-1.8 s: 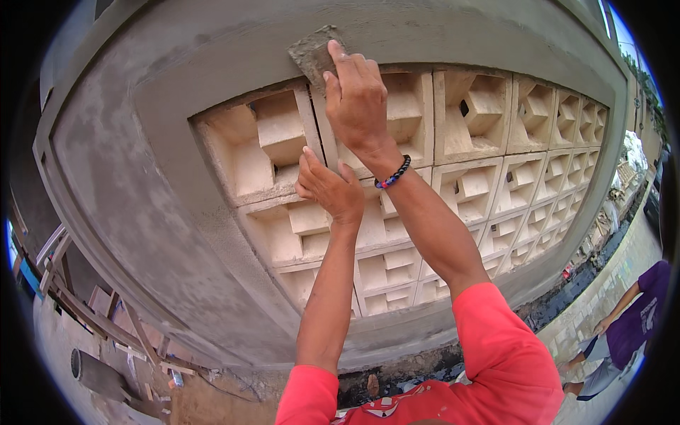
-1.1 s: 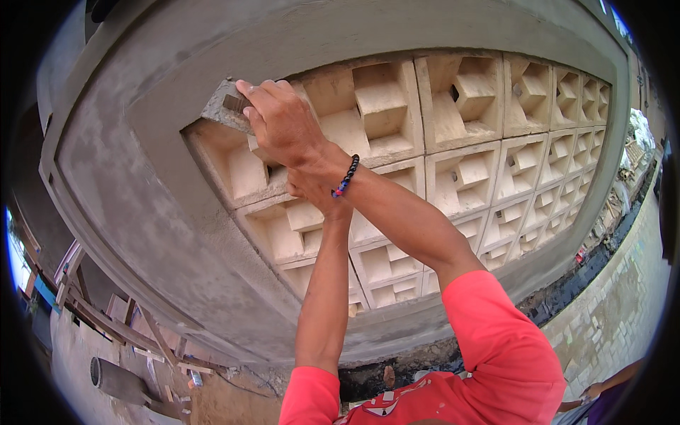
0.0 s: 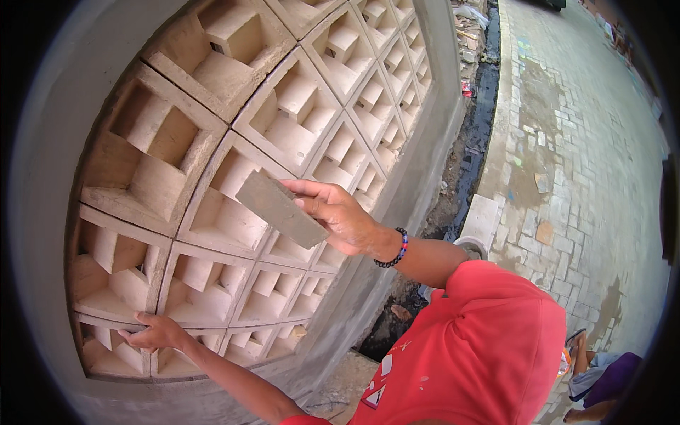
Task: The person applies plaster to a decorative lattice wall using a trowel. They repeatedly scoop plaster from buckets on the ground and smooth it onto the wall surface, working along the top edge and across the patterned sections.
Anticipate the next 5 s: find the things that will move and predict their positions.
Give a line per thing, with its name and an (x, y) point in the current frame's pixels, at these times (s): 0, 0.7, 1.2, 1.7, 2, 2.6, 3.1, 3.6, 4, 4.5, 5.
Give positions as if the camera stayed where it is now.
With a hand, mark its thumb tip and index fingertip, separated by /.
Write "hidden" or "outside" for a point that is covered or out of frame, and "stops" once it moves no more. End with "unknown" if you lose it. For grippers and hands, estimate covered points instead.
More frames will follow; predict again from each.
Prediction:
small rectangular plastering trowel: (280, 208) (371, 116) outside outside outside outside outside outside outside outside outside
left hand: (133, 314)/(117, 331) (133, 318)/(123, 338) (136, 322)/(125, 340) (134, 324)/(124, 340) (130, 330)/(123, 348) (128, 322)/(119, 340) (135, 329)/(125, 343) stops
right hand: (295, 202)/(277, 186) (391, 116)/(370, 111) outside outside outside outside outside outside outside outside outside

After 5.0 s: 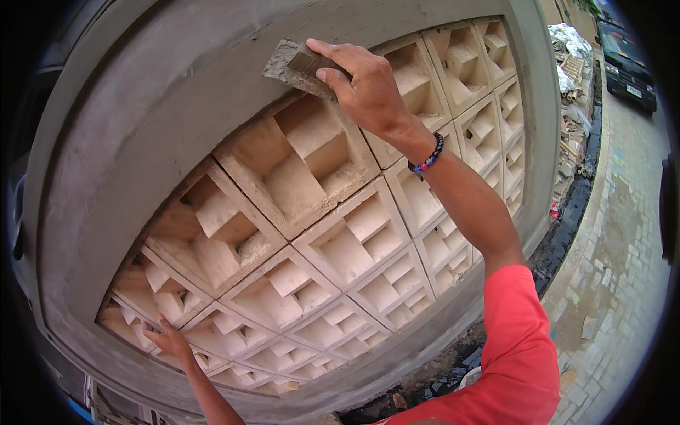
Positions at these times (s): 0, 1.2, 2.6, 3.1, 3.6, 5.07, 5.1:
small rectangular plastering trowel: (302, 69) (472, 2) (138, 185) (91, 315) (88, 279) (82, 306) (83, 309)
left hand: (157, 317)/(144, 320) (158, 318)/(143, 321) (172, 311)/(151, 315) (184, 305)/(155, 307) (181, 300)/(155, 304) (177, 304)/(161, 299) (177, 304)/(160, 299)
right hand: (336, 60)/(331, 31) outside (144, 185)/(131, 159) (96, 312)/(84, 301) (93, 283)/(80, 268) (85, 308)/(73, 298) (86, 311)/(74, 302)

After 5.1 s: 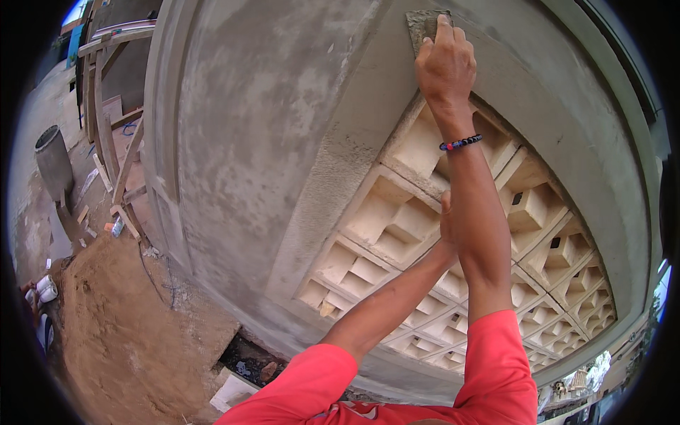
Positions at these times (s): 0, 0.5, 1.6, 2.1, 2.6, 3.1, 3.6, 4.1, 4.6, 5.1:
small rectangular plastering trowel: (426, 34) (494, 59) (344, 96) (330, 133) (342, 139) (399, 63) (467, 42) (475, 37) (578, 149) (548, 113)
left hand: (486, 212)/(482, 187) (482, 203)/(476, 180) (487, 205)/(476, 175) (486, 204)/(476, 177) (485, 206)/(476, 178) (477, 204)/(471, 178) (484, 207)/(477, 176) (483, 208)/(477, 179) (482, 208)/(474, 177) (475, 204)/(467, 173)
right hand: (424, 40)/(436, 19) (499, 64)/(514, 50) (369, 105)/(354, 80) (352, 135)/(334, 115) (364, 139)/(351, 118) (420, 68)/(413, 40) (485, 55)/(471, 29) (496, 46)/(480, 18) (588, 158)/(587, 133) (564, 130)/(557, 104)

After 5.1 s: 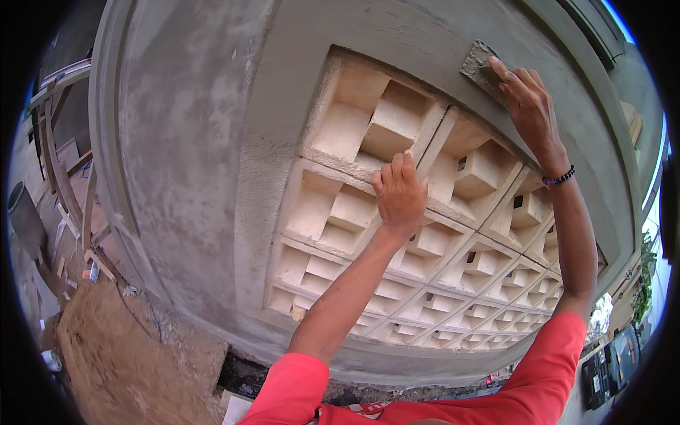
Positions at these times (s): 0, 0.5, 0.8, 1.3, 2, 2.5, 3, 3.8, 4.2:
small rectangular plastering trowel: (486, 71) (392, 11) (370, 0) (572, 176) (439, 48) (476, 56) (307, 19) (350, 71) (405, 26)
right hand: (507, 86)/(493, 59) (403, 24)/(408, 1) (366, 23)/outside (574, 179)/(590, 168) (438, 49)/(460, 40) (481, 55)/(499, 50) (313, 9)/outside (389, 70)/(382, 45) (408, 25)/(429, 19)

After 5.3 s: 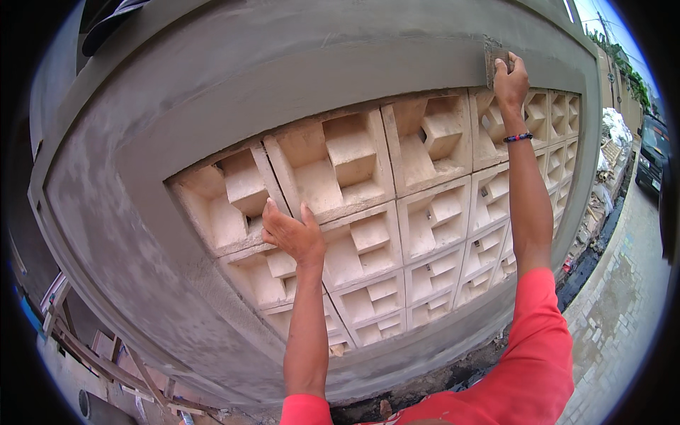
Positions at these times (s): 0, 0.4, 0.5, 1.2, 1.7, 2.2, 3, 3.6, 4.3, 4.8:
small rectangular plastering trowel: (496, 65) (292, 95) (330, 90) (425, 80) (536, 78) (557, 81) (548, 81) (564, 91) (558, 85) (447, 94)
left hand: (303, 209)/(270, 200) (294, 209)/(261, 204) (293, 210)/(261, 204) (276, 211)/(246, 208) (265, 215)/(238, 212) (258, 219)/(233, 214) (251, 218)/(227, 214) (253, 216)/(230, 213) (259, 216)/(235, 212) (268, 216)/(240, 213)
right hand: (494, 57)/(504, 51) (317, 100)/(318, 77) (351, 99)/(349, 73) (433, 93)/(435, 73) (541, 77)/(544, 73) (563, 81)/(566, 77) (555, 82)/(557, 77) (569, 86)/(572, 82) (560, 79)/(562, 74) (455, 106)/(456, 85)

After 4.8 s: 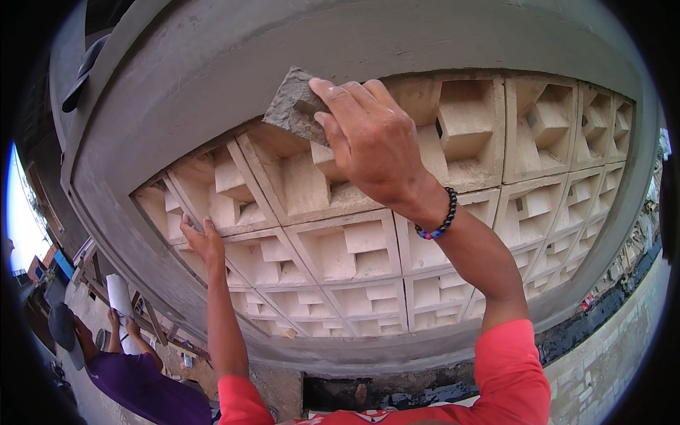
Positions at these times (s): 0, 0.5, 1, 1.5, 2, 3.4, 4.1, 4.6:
small rectangular plastering trowel: (301, 107) (386, 42) (449, 77) (374, 53) (462, 33) (154, 189) (517, 170) (520, 207)
left hand: (206, 218)/(186, 214) (220, 212)/(194, 209) (211, 217)/(187, 213) (215, 213)/(192, 209) (216, 215)/(192, 211) (222, 215)/(197, 209) (326, 170)/(291, 130) (396, 98)/(390, 51)
right hand: (327, 119)/(321, 86) (394, 39)/(413, 17) (444, 75)/(457, 51) (385, 61)/(395, 35) (465, 36)/(483, 28) (164, 187)/(160, 171) (531, 175)/(540, 150) (533, 213)/(543, 190)

